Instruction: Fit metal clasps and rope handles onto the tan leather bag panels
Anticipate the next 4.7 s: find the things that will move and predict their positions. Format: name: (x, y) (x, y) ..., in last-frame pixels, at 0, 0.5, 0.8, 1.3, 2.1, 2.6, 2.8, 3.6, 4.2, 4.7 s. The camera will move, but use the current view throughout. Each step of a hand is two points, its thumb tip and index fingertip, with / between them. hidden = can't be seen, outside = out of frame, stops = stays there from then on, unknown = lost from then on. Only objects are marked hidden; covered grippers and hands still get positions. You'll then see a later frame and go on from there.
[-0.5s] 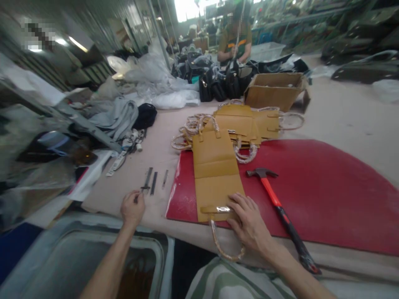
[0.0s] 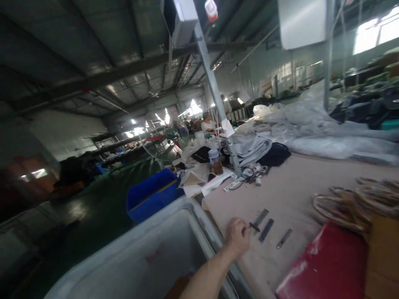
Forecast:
tan leather bag panel with handles: (385, 270) (385, 270) (385, 270) (385, 270) (385, 270) outside outside outside outside outside
two-pronged metal punch with white band: (259, 221) (259, 221) (259, 221) (264, 223) (326, 283) outside outside outside outside outside
left hand: (248, 232)/(252, 234) (247, 233)/(249, 236) (250, 225)/(249, 229) (262, 218)/(257, 213) outside/(320, 285) outside outside outside outside outside

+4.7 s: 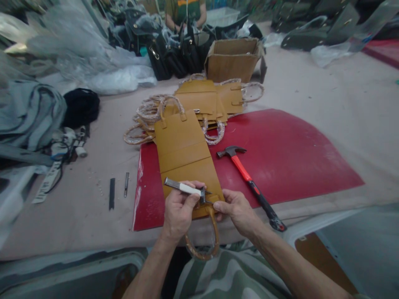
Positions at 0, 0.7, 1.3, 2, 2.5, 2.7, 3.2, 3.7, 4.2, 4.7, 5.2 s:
two-pronged metal punch with white band: (187, 189) (160, 181) (183, 185) (186, 186) (187, 182) (187, 180) (187, 181) (191, 193) (194, 199) (194, 196) (196, 188)
left hand: (198, 191)/(195, 188) (172, 182)/(169, 179) (196, 186)/(192, 183) (198, 188)/(195, 185) (198, 183)/(193, 182) (199, 182)/(194, 180) (199, 184)/(195, 181) (201, 193)/(199, 188) (203, 196)/(203, 193) (202, 194)/(202, 190) (203, 190)/(205, 187)
right hand: (213, 206)/(212, 202) (213, 195)/(213, 193) (213, 199)/(210, 195) (212, 198)/(212, 198) (214, 203)/(213, 201) (215, 200)/(214, 200) (216, 199)/(212, 198) (214, 199)/(211, 198) (213, 198)/(212, 198) (212, 197)/(212, 198) (210, 198)/(208, 198)

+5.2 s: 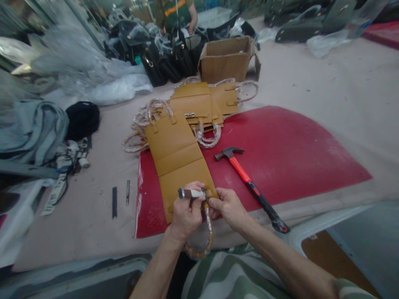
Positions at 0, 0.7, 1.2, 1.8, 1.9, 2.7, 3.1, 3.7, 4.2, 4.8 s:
red-handled claw hammer: (246, 179) (246, 178) (246, 183) (281, 182) (300, 187) (267, 174) stops
two-pronged metal punch with white band: (193, 194) (203, 193) (200, 194) (203, 188) (204, 188) (208, 188) (207, 189) (147, 195) (103, 200) (103, 203)
left hand: (201, 195)/(202, 192) (207, 198)/(210, 194) (207, 198)/(210, 195) (208, 197)/(212, 194) stops
right hand: (208, 202)/(207, 202) (244, 186)/(248, 181) (242, 186)/(244, 183) (273, 190)/(282, 207) (287, 204)/(295, 220) (268, 180)/(277, 191) (222, 197)/(218, 185) (214, 205)/(209, 192) (212, 204)/(208, 190) (199, 202)/(199, 201)

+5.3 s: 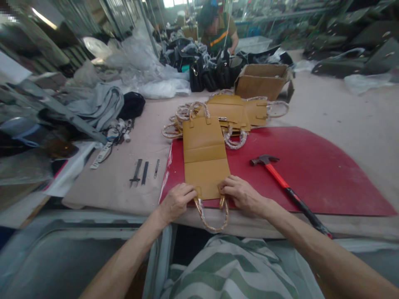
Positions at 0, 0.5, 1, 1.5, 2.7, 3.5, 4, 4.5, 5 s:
tan leather bag panel with handles: (206, 158) (206, 158) (208, 155) (208, 155) (208, 155) (208, 155) (212, 168) (211, 168) (209, 163)
flat black metal chisel: (145, 173) (145, 173) (145, 173) (145, 173) (193, 179) (197, 184) (200, 194) (199, 187) (197, 185)
left hand: (190, 195)/(198, 196) (190, 198)/(199, 191) (186, 190)/(193, 186) (139, 172)/(139, 175) (197, 181)/(195, 178) (200, 188)/(200, 184) (203, 196)/(200, 195) (204, 189)/(201, 186) (202, 187)/(197, 183)
right hand: (226, 192)/(223, 197) (225, 197)/(219, 192) (220, 196)/(217, 184) (220, 195)/(217, 184) (220, 197)/(217, 186) (244, 199)/(245, 192) unknown

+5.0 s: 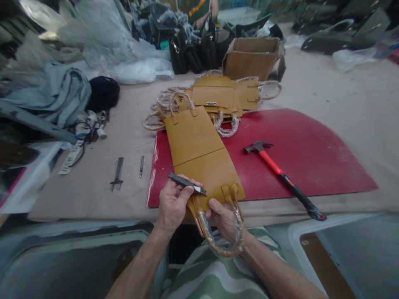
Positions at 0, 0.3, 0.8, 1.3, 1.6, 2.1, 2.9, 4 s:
red-handled claw hammer: (279, 171) (279, 171) (279, 171) (279, 171) (279, 171) (279, 171) (283, 160) (268, 173)
flat black metal chisel: (187, 184) (187, 185) (189, 190) (192, 187) (192, 181) (197, 186) (198, 181) (197, 190)
left hand: (193, 185)/(188, 181) (192, 186)/(187, 182) (194, 192)/(195, 187) (196, 189)/(199, 185) (195, 185)/(198, 183) (199, 189)/(202, 185) stops
right hand: (211, 198)/(208, 217) (210, 196)/(206, 215) (206, 200)/(204, 213) (203, 196)/(201, 210) (202, 198)/(200, 203) (260, 189)/(259, 188) (273, 177)/(277, 189) (257, 184)/(254, 183)

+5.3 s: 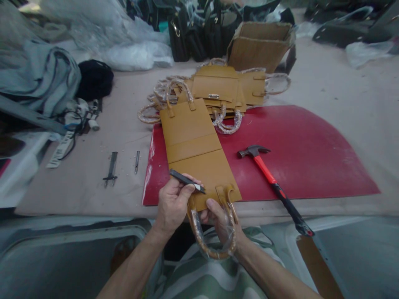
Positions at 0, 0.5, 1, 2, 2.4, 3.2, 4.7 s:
red-handled claw hammer: (271, 180) (271, 180) (271, 180) (271, 180) (271, 180) (273, 207) (277, 175)
flat black metal chisel: (187, 181) (188, 185) (188, 186) (198, 187) (202, 190) (203, 185) (126, 167)
left hand: (193, 183)/(193, 180) (194, 188)/(195, 185) (194, 190)/(195, 186) (200, 190)/(205, 187) (204, 192)/(207, 188) (203, 190)/(206, 189) (133, 166)/(136, 169)
right hand: (206, 199)/(203, 213) (206, 199)/(203, 207) (205, 200)/(201, 206) (208, 206)/(209, 217) (262, 195)/(260, 192) (280, 209)/(281, 220) (214, 197)/(211, 184)

